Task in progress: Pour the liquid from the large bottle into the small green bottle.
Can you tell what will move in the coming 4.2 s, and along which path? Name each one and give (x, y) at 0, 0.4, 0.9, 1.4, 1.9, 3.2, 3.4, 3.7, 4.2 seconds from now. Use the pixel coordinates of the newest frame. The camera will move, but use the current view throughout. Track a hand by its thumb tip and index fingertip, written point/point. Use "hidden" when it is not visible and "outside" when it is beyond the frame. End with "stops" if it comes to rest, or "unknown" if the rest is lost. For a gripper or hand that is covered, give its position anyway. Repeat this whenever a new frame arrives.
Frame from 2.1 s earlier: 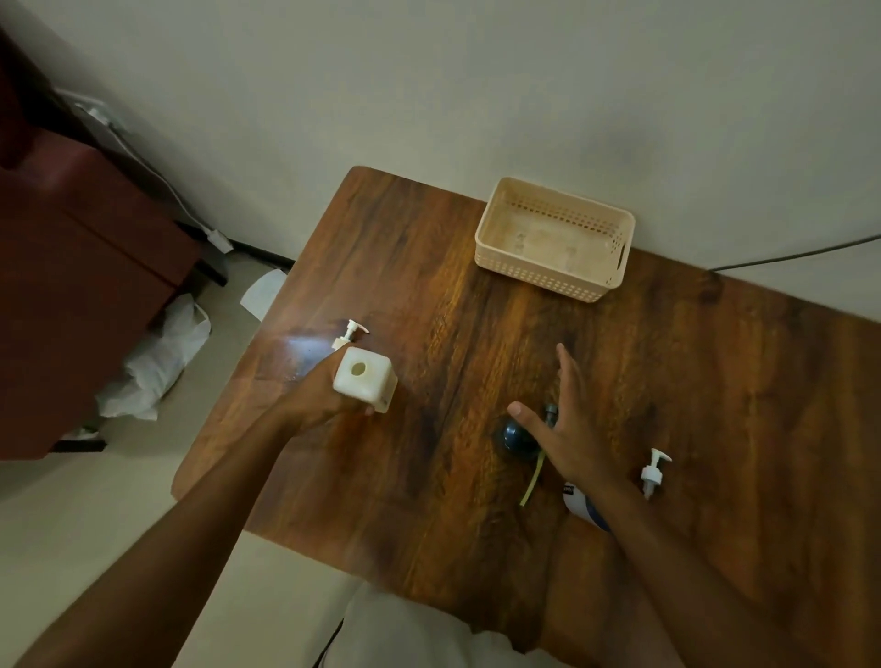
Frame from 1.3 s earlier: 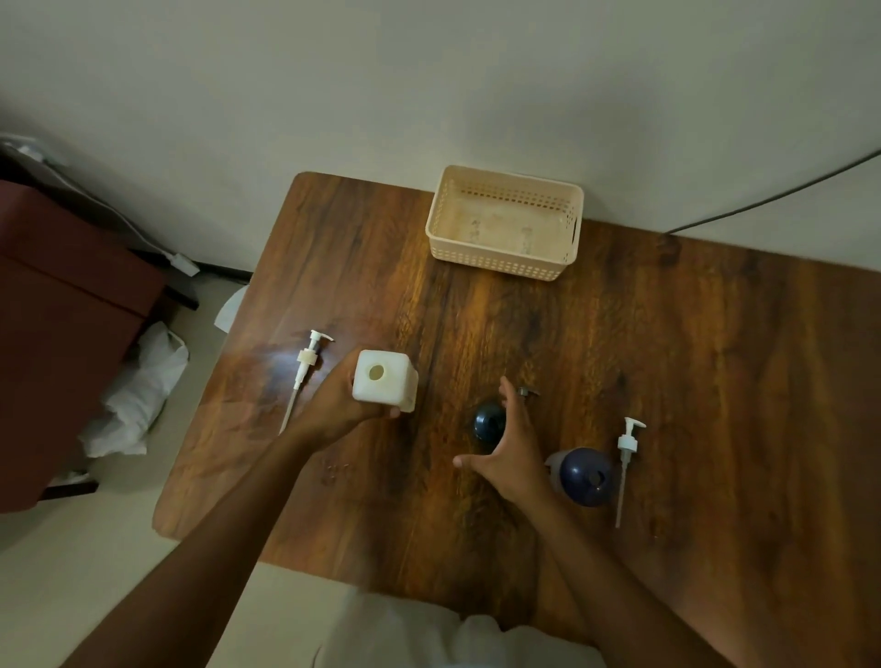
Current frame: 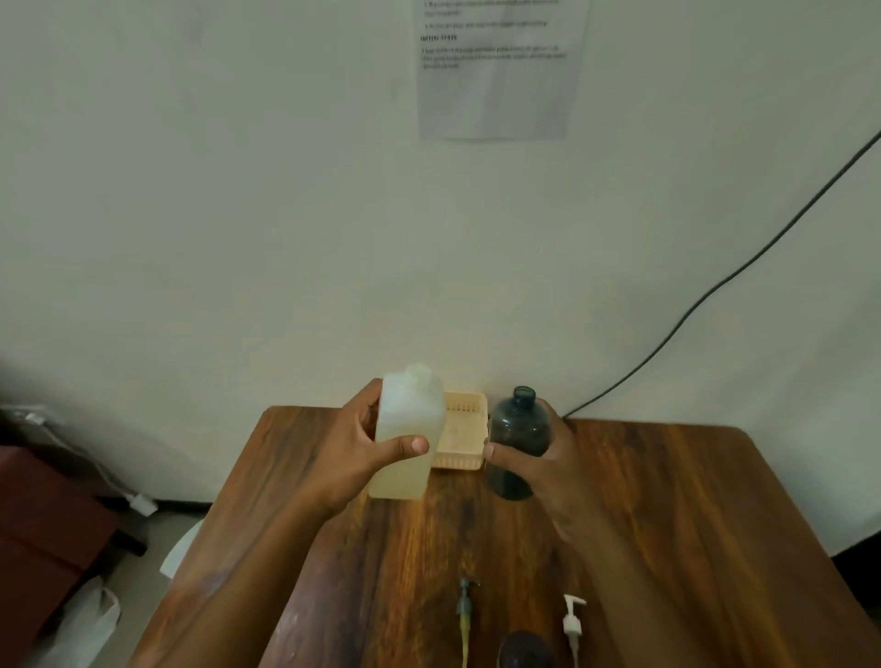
large translucent white bottle: (407, 432) (438, 406) (461, 411) (467, 409) (466, 402) (457, 364) stops
small green bottle: (518, 443) (560, 410) (582, 404) (582, 405) (588, 407) (580, 418) stops
left hand: (428, 440)/(414, 388) (467, 414)/(451, 352) (494, 428)/(480, 352) (500, 427)/(490, 350) (499, 425)/(499, 350) (487, 399)/(506, 332) (484, 397)/(506, 329) (485, 400)/(506, 331) (490, 395)/(511, 324)
right hand: (482, 455)/(506, 403) (525, 432)/(535, 364) (551, 441)/(541, 366) (554, 440)/(543, 366) (556, 442)/(548, 371) (542, 446)/(554, 370) (542, 445)/(552, 370) (537, 446)/(551, 369) (540, 445)/(558, 376)

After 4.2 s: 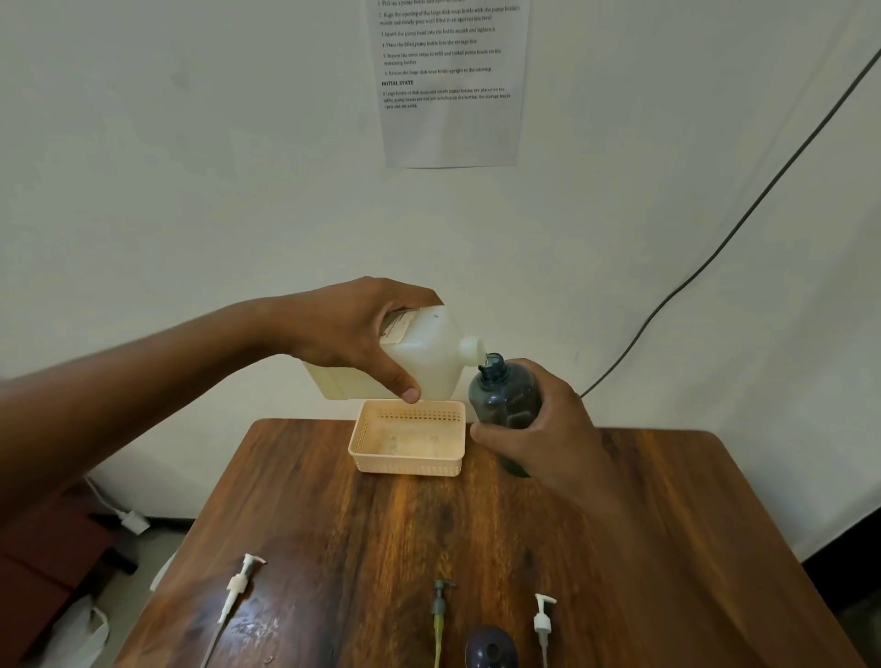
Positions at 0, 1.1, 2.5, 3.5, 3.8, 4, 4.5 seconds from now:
large translucent white bottle: (396, 355) (398, 345) (401, 339) (403, 335) stops
left hand: (421, 387)/(447, 326) (422, 383)/(448, 319) (424, 377)/(457, 315) (427, 375)/(460, 310) stops

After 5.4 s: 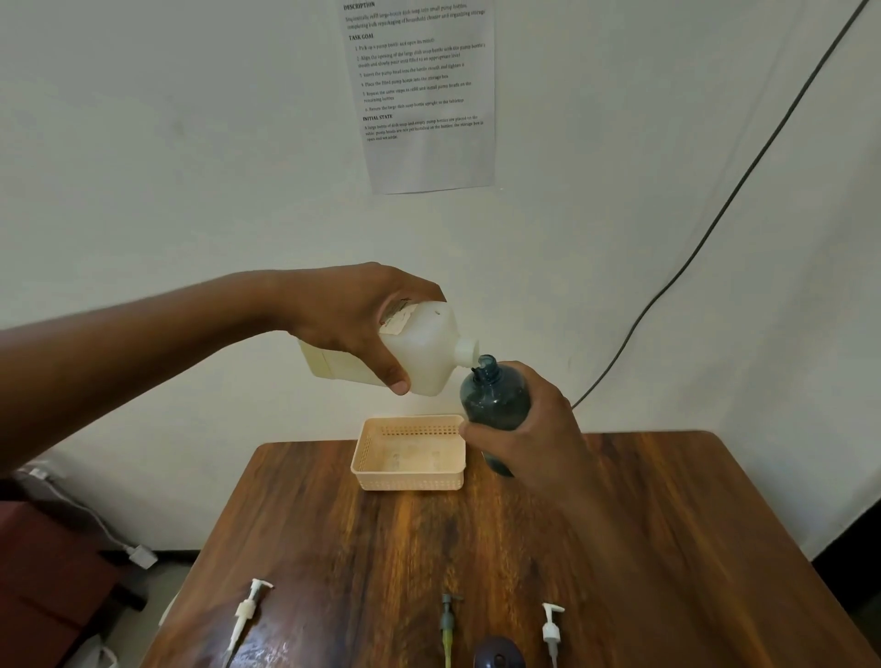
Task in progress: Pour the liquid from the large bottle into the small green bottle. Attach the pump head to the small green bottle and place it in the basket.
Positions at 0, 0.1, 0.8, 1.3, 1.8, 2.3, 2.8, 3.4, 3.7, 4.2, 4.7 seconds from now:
large translucent white bottle: (391, 346) (391, 346) (387, 347) (371, 351) (324, 416) (284, 539) (266, 614) stops
small green bottle: (496, 413) (495, 413) (493, 414) (466, 392) (409, 406) (375, 462) (352, 488) (359, 483) (396, 486) (490, 486) (513, 495)
left hand: (413, 384)/(446, 321) (413, 383)/(447, 320) (410, 384)/(445, 320) (394, 374)/(412, 315) (335, 429)/(338, 375) (288, 560)/(280, 505) (254, 642)/(255, 590) (261, 646)/(258, 576) (302, 594)/(292, 517) (435, 586)/(424, 503) (461, 626)/(455, 572)
right hand: (457, 427)/(482, 368) (456, 427)/(482, 370) (453, 427)/(477, 371) (425, 399)/(452, 350) (368, 419)/(395, 370) (339, 481)/(361, 432) (319, 506)/(345, 459) (328, 498)/(353, 455) (366, 498)/(391, 455) (458, 495)/(485, 452) (481, 504)/(506, 466)

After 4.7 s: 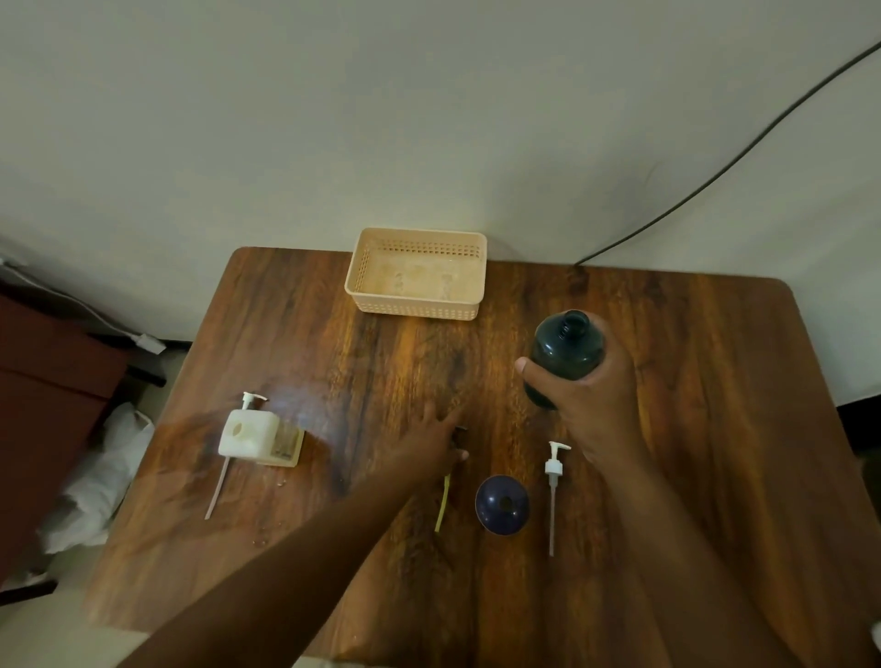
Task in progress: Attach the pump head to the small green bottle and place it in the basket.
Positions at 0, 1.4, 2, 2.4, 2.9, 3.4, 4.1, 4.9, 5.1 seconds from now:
small green bottle: (564, 357) (377, 101) outside outside outside outside outside outside outside
green pump head with yellow tube: (449, 468) (288, 115) hidden hidden hidden hidden hidden hidden hidden
left hand: (464, 457)/(461, 406) (295, 127)/(317, 62) unknown
right hand: (518, 364)/(559, 316) (299, 98)/outside outside outside outside outside outside outside outside

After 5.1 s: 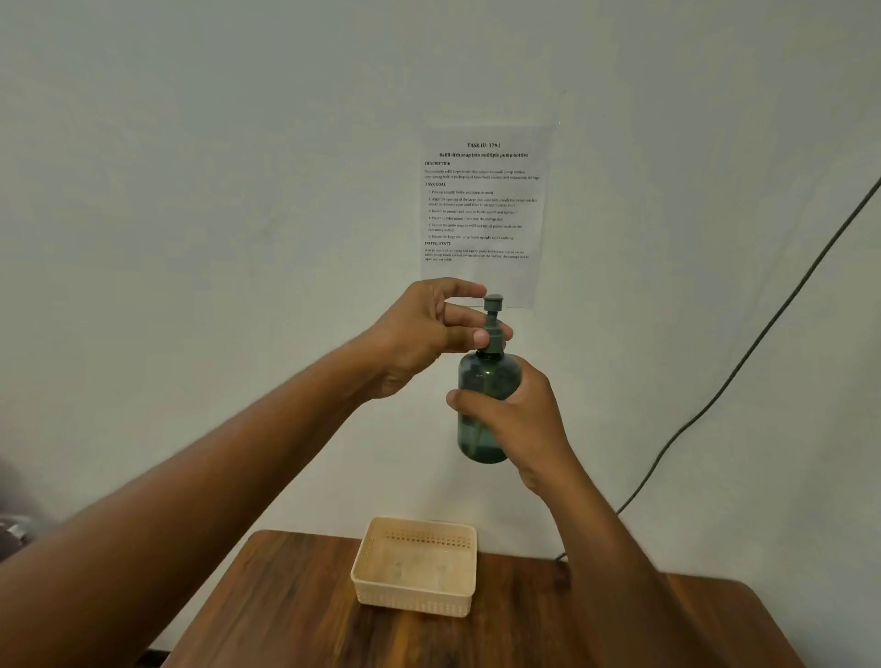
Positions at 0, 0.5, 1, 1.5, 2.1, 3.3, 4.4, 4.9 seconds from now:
small green bottle: (489, 404) (490, 404) (488, 402) (477, 416) (432, 436) (385, 526) (385, 536) (385, 536)
green pump head with yellow tube: (491, 326) (493, 324) (492, 322) (478, 333) (434, 381) (390, 506) (383, 510) (383, 510)
left hand: (486, 339)/(484, 298) (496, 346)/(482, 270) (513, 339)/(496, 338) (482, 353)/(491, 350) (405, 383)/(402, 353) (361, 526)/(353, 491) (325, 566)/(314, 523) outside/(241, 628)
right hand: (450, 388)/(480, 353) (450, 388)/(484, 351) (448, 382)/(486, 346) (452, 406)/(466, 365) (410, 438)/(432, 400) (370, 538)/(387, 510) (356, 571)/(387, 522) outside/(351, 583)

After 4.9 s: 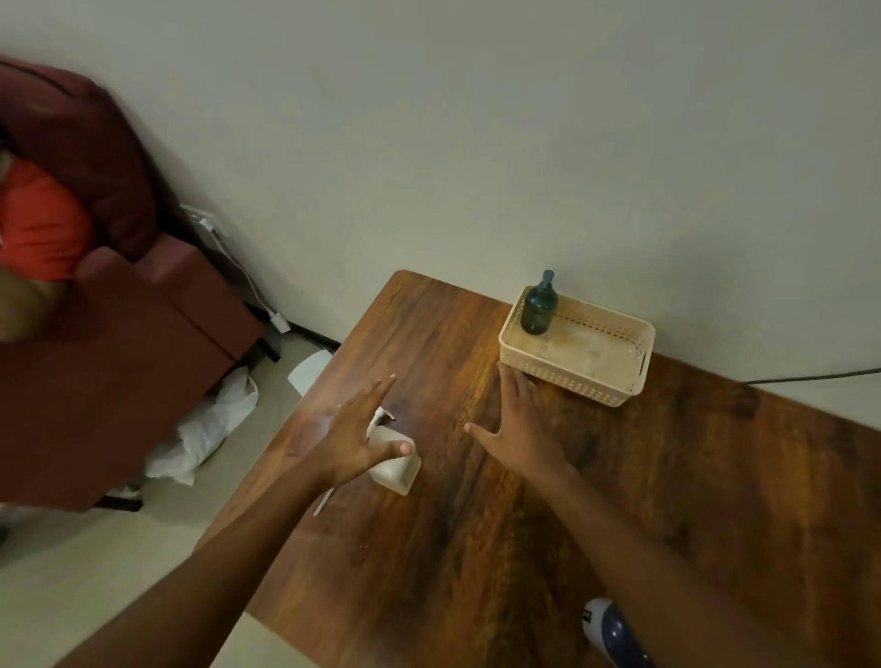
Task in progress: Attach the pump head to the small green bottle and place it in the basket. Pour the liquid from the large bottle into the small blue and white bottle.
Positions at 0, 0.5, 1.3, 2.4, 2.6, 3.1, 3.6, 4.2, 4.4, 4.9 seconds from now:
large translucent white bottle: (392, 460) (388, 464) (535, 505) (550, 526) (555, 515) (605, 448) (747, 348) outside (867, 283) outside
small blue and white bottle: (613, 634) (613, 634) (613, 634) (608, 623) (612, 600) (672, 525) (808, 421) outside outside outside
left hand: (418, 437)/(394, 371) (395, 504)/(390, 459) (532, 538)/(532, 486) (547, 563)/(544, 505) (555, 553)/(553, 492) (625, 478)/(602, 385) (821, 366)/(798, 231) outside outside outside
right hand: (461, 422)/(505, 356) (459, 443)/(502, 378) (634, 548)/(691, 489) (594, 663)/(630, 602) (597, 635)/(639, 581) (655, 555)/(710, 494) (831, 456)/outside outside outside outside

